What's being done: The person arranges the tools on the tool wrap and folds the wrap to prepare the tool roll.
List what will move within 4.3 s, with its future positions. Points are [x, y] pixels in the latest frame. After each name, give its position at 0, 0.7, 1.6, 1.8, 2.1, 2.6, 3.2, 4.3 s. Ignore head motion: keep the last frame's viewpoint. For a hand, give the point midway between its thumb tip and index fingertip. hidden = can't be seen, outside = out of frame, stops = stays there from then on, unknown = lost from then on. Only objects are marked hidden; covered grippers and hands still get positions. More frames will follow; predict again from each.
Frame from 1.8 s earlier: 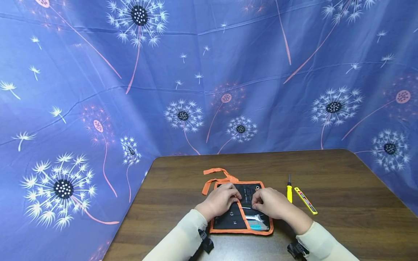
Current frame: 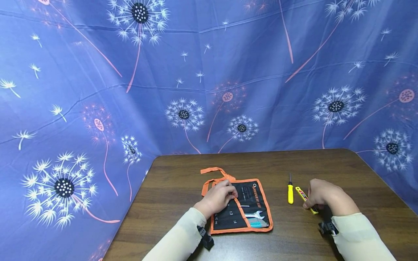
flat yellow blade case: [306, 199] [303, 191] [281, 180] [275, 183] [270, 186] [261, 190] [254, 197] [248, 200]
right hand: [315, 208] [316, 199] [293, 188] [288, 188] [283, 190] [273, 193] [265, 199] [259, 202]

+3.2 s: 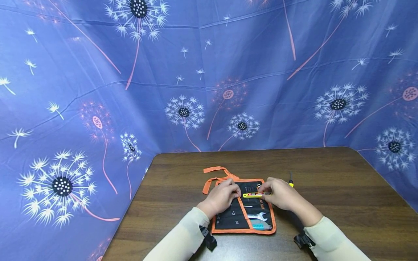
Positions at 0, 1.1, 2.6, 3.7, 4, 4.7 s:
flat yellow blade case: [255, 196] [249, 199] [247, 200] stops
right hand: [265, 197] [260, 200] [258, 204] [255, 204] [261, 200] [279, 188]

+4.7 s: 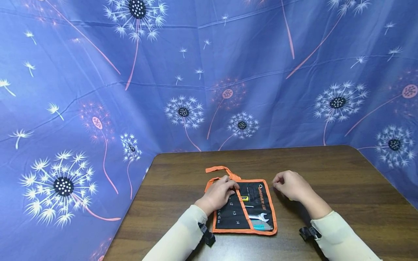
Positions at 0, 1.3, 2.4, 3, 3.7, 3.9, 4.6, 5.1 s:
yellow-handled screwdriver: hidden [292, 191] [271, 177] [261, 190] [259, 194] [255, 195] [250, 196] [248, 197]
right hand: [279, 187] [300, 198] [285, 187] [276, 194] [272, 196] [268, 197] [264, 197] [261, 198]

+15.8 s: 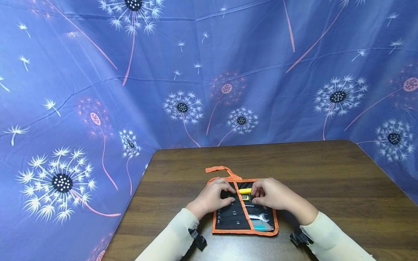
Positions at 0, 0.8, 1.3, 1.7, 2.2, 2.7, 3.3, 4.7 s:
black tool wrap with orange trim: [244, 207] [244, 206] [244, 207] [242, 204] [241, 198] [241, 195] [242, 191] [240, 190]
left hand: [239, 198] [232, 226] [232, 232] [228, 227] [226, 217] [224, 202] [224, 197] [223, 203]
right hand: [258, 200] [269, 229] [274, 235] [278, 226] [278, 215] [273, 200] [272, 199] [269, 201]

